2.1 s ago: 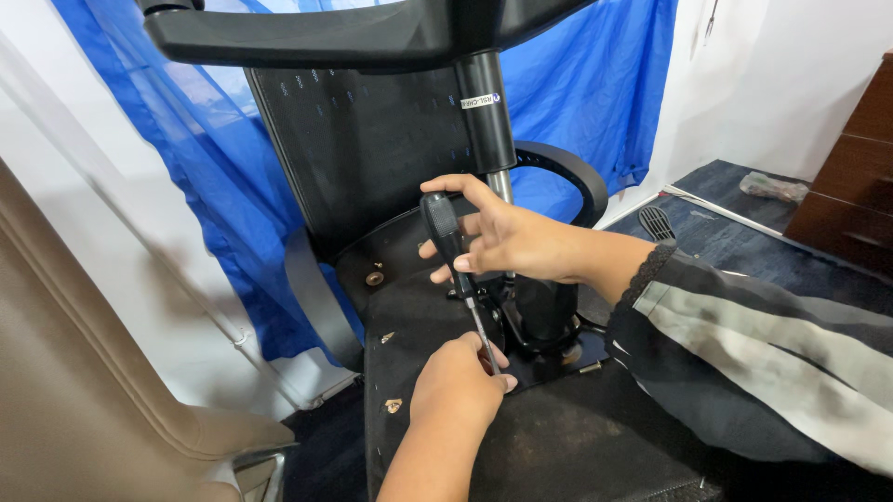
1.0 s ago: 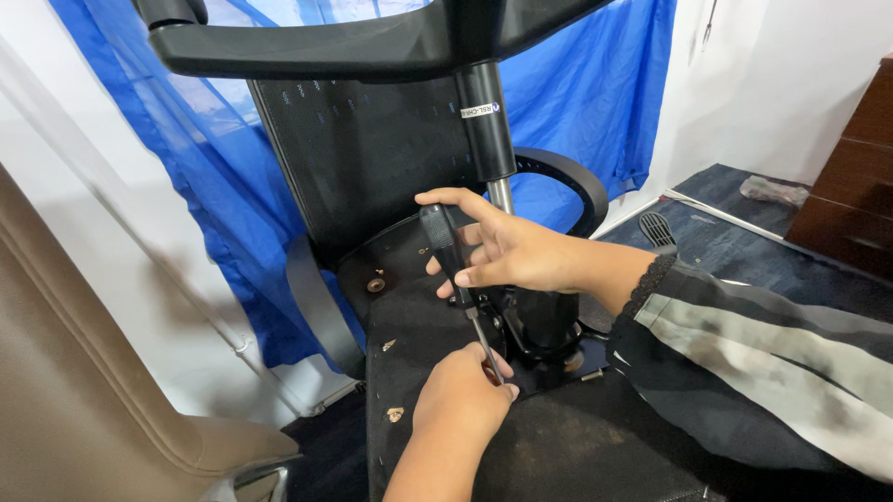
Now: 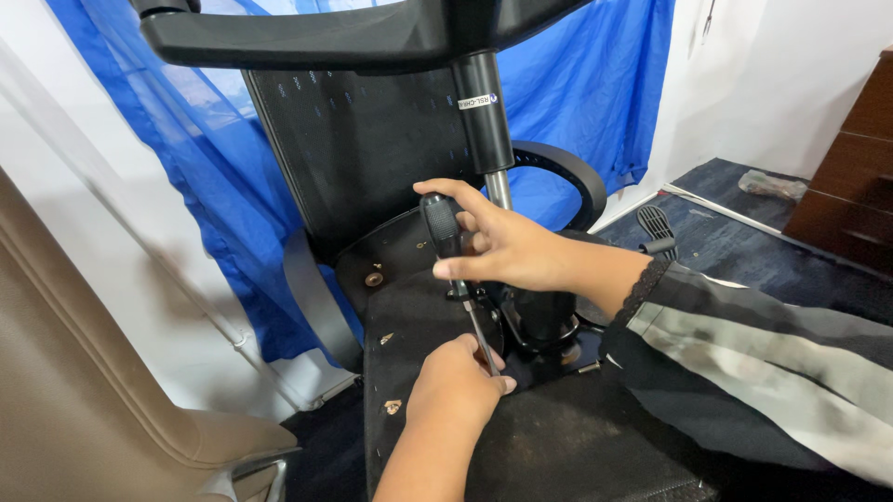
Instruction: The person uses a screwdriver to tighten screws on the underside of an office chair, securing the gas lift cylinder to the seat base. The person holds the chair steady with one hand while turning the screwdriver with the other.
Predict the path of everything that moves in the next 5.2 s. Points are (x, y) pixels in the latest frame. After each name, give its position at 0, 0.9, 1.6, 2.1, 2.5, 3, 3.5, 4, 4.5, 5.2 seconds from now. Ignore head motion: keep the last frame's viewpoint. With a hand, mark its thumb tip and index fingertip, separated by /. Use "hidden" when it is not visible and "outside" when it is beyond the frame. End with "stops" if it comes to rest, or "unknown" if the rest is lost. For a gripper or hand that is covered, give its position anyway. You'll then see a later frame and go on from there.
right hand: (439, 274)/(415, 187) (445, 278)/(415, 194) (442, 278)/(424, 192) (452, 263)/(421, 188) (449, 277)/(432, 191) (459, 265)/(425, 189) (446, 284)/(424, 192) (457, 267)/(420, 193) (442, 279)/(413, 192) (449, 282)/(426, 195)

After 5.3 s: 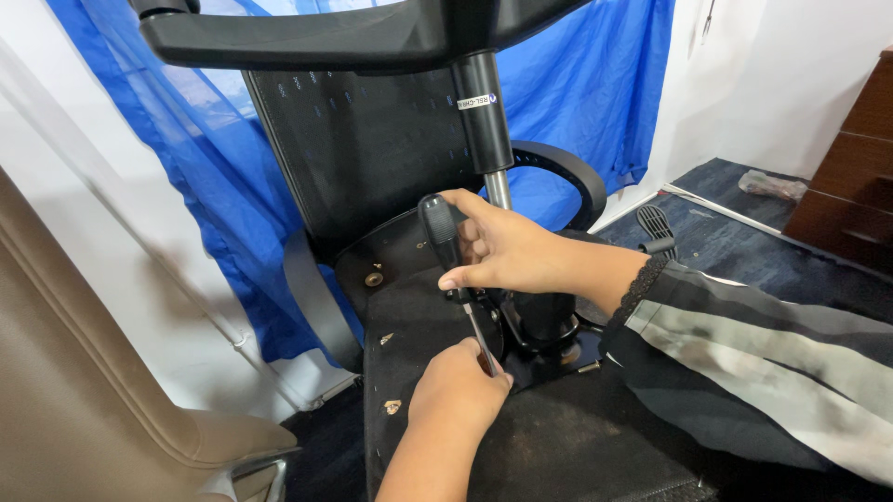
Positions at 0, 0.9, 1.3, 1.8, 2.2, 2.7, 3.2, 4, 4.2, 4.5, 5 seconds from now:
right hand: (444, 286)/(425, 208) (460, 283)/(425, 181) (460, 280)/(418, 191) (446, 294)/(416, 195) (458, 261)/(421, 192) (446, 279)/(420, 193) (455, 264)/(420, 190) stops

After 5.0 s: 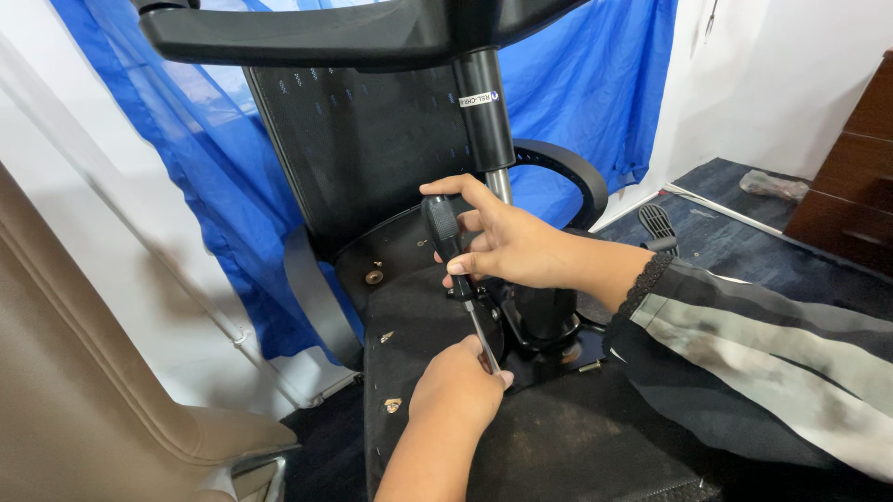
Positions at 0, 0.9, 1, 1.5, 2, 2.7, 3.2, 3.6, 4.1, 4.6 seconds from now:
right hand: (456, 266)/(426, 191) (456, 265)/(426, 190) (455, 264)/(427, 190) (454, 265)/(427, 188) (456, 273)/(422, 193) (454, 275)/(420, 192) (454, 288)/(417, 194) stops

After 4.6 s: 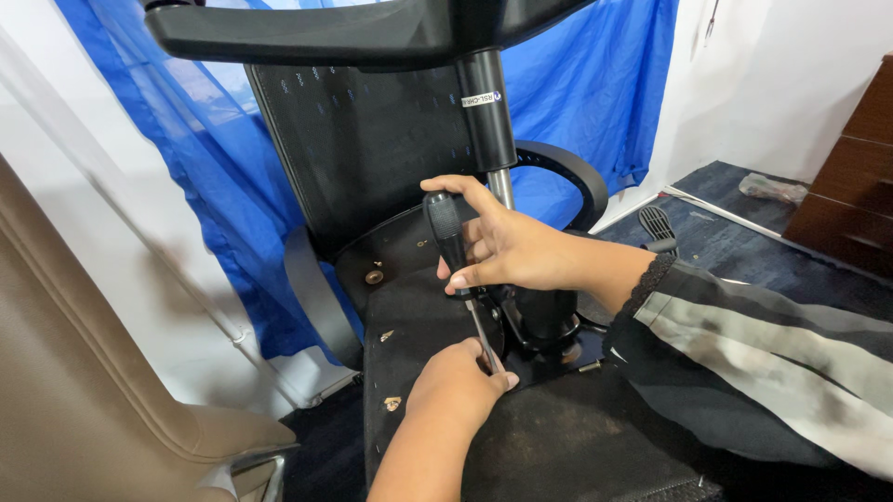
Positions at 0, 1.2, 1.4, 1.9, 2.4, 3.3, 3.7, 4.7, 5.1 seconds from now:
black-handled screwdriver: (459, 271) (471, 258) (484, 256) (511, 254) (525, 249) (523, 251) (524, 251) (526, 256) (524, 270)
long brass-colored screw: (590, 365) (590, 365) (590, 365) (590, 365) (614, 383) hidden hidden (555, 381) (555, 381)
left hand: (513, 383)/(495, 375) (519, 371)/(494, 345) (548, 386)/(508, 343) (564, 377)/(574, 365) (617, 411)/(597, 385) (574, 393)/(581, 387) (569, 390)/(569, 370) (545, 365)/(470, 307) (558, 381)/(519, 326)
right hand: (454, 285)/(424, 186) (462, 253)/(447, 158) (470, 240)/(456, 153) (476, 226)/(459, 153) (477, 228)/(455, 182) (475, 231)/(453, 184) (474, 227)/(453, 186) (470, 212)/(442, 197) (487, 222)/(464, 200)

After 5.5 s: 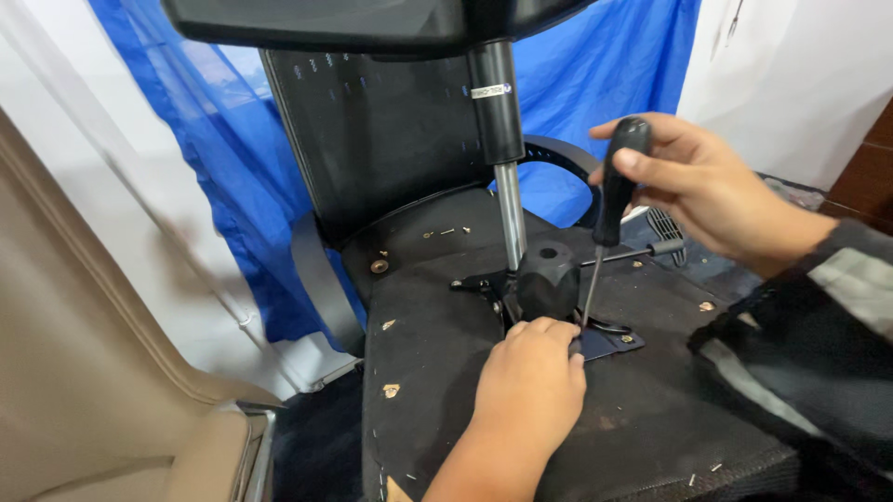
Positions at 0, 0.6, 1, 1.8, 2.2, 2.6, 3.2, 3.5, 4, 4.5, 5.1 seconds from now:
black-handled screwdriver: (608, 220) (663, 226) (653, 235) (644, 227) (636, 231) (634, 238) (625, 237) (620, 236) (608, 241) (604, 236) (625, 234)
left hand: (578, 361)/(574, 332) (651, 359)/(622, 348) (636, 342)/(612, 337) (622, 323)/(614, 308) (620, 332)/(612, 310) (618, 331)/(615, 317) (617, 331)/(612, 313) (618, 332)/(609, 308) (621, 334)/(611, 314) (626, 331)/(610, 310) (625, 336)/(610, 321)
right hand: (625, 156)/(597, 138) (670, 162)/(657, 135) (668, 180)/(685, 145) (637, 219)/(681, 148) (622, 243)/(649, 174) (614, 255)/(651, 176) (613, 255)/(649, 173) (613, 251)/(631, 204) (593, 253)/(633, 165) (599, 250)/(606, 200) (608, 248)/(629, 210)

